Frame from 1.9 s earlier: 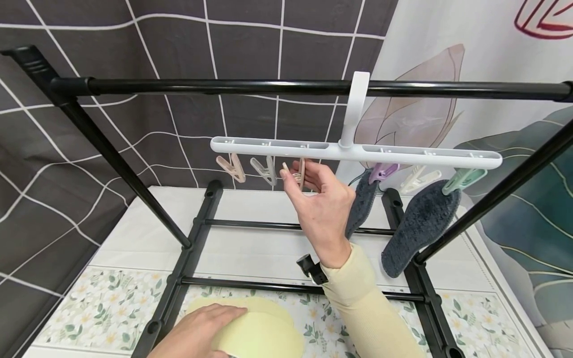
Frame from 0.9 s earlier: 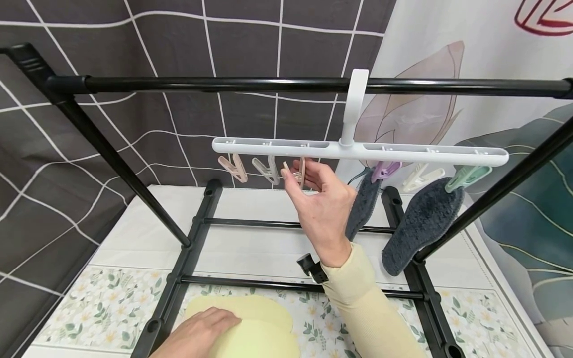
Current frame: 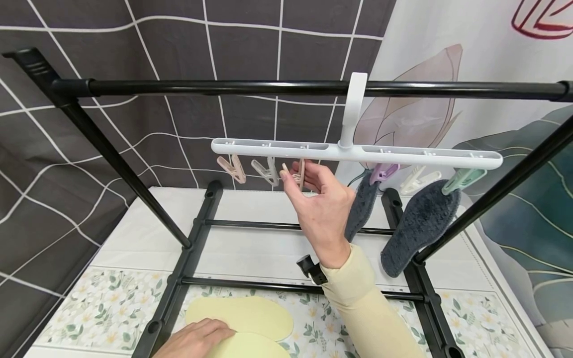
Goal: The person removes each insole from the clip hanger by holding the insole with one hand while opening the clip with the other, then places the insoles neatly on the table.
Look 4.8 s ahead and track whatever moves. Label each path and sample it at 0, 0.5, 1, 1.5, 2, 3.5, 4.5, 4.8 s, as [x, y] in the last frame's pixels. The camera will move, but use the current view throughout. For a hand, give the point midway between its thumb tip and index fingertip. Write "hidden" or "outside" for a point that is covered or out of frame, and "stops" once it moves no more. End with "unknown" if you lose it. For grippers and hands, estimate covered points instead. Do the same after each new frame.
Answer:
white clip hanger: [351, 154] [345, 155] [341, 154] [339, 153] [338, 153] [331, 155] [326, 157] [326, 156]
dark gray fuzzy insole: [362, 205] [362, 205] [362, 205] [362, 205] [362, 205] [362, 205] [343, 213] [343, 212]
pale yellow insole: [235, 348] [237, 348] [240, 348] [250, 347] stops
left hand: outside outside outside [245, 333] [262, 303] [317, 226] [345, 219] [347, 220]
right hand: [294, 168] [294, 165] [297, 162] [301, 163] [309, 169] [372, 180] [369, 166] [370, 165]

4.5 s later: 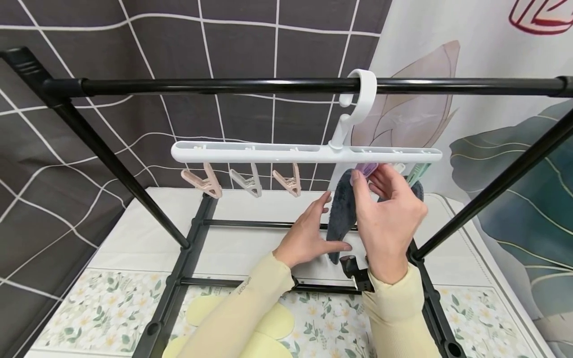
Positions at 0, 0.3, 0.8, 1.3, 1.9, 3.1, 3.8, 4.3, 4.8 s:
white clip hanger: [324, 155] [324, 155] [325, 156] [325, 158] [325, 158] [329, 158] [331, 159] stops
left hand: [344, 217] [346, 218] [347, 218] [347, 220] [346, 220] [343, 222] [339, 222] [335, 223] [329, 222]

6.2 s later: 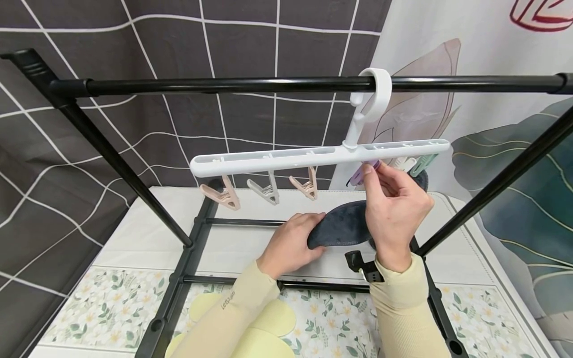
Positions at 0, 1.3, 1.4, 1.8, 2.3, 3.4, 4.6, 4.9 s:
dark gray fuzzy insole: [342, 225] [345, 265] [345, 268] [349, 288] [353, 297] [359, 318] [364, 322] [364, 322]
left hand: [329, 231] [347, 270] [348, 274] [350, 290] [355, 301] [358, 323] [357, 326] [358, 328]

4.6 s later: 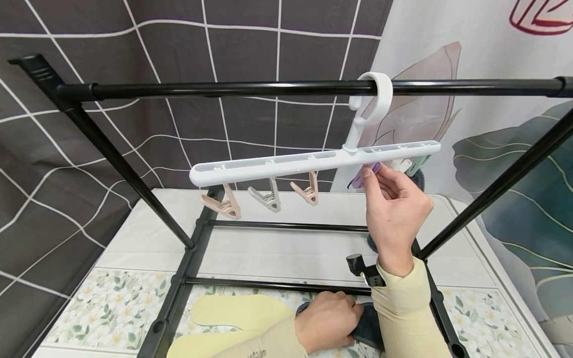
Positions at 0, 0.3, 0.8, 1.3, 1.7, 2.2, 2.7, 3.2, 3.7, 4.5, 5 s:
dark gray fuzzy insole: [418, 181] [418, 181] [418, 181] [418, 181] [418, 181] [418, 181] [418, 181] [398, 220] stops
left hand: [358, 329] [359, 330] [359, 333] [362, 329] [366, 308] [367, 267] [376, 232] [387, 225] [396, 232] [391, 229] [387, 229]
right hand: [375, 166] [374, 166] [374, 167] [374, 172] [404, 186] [449, 180] [445, 170] [442, 169] [446, 178] [453, 190] [452, 193]

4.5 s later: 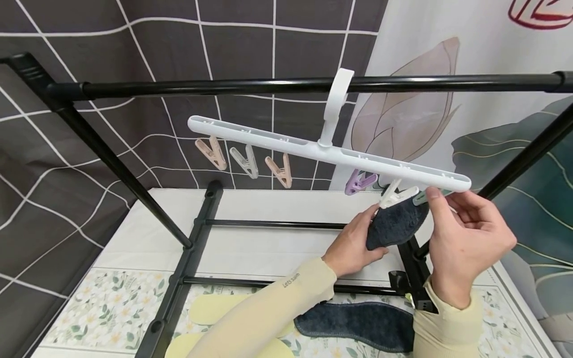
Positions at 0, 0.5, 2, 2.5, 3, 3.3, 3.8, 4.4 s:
white clip hanger: [327, 154] [326, 156] [331, 158] [333, 158] [336, 159] [338, 159] [338, 159] [333, 158]
dark gray fuzzy insole: [396, 222] [394, 222] [386, 223] [385, 222] [383, 223] [384, 223] [379, 224] [364, 227]
left hand: [389, 227] [385, 227] [381, 231] [379, 230] [374, 230] [370, 230] [363, 232] [349, 234]

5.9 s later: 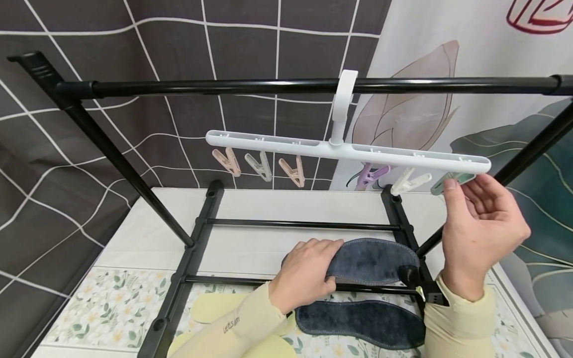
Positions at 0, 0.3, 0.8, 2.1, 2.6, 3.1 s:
dark gray fuzzy insole: [363, 262] [361, 274] [359, 293] [370, 338] [354, 347] hidden
left hand: [342, 258] [344, 271] [346, 291] [374, 344] outside unknown
right hand: [470, 176] [471, 177] [447, 193] [368, 208] [361, 206] unknown

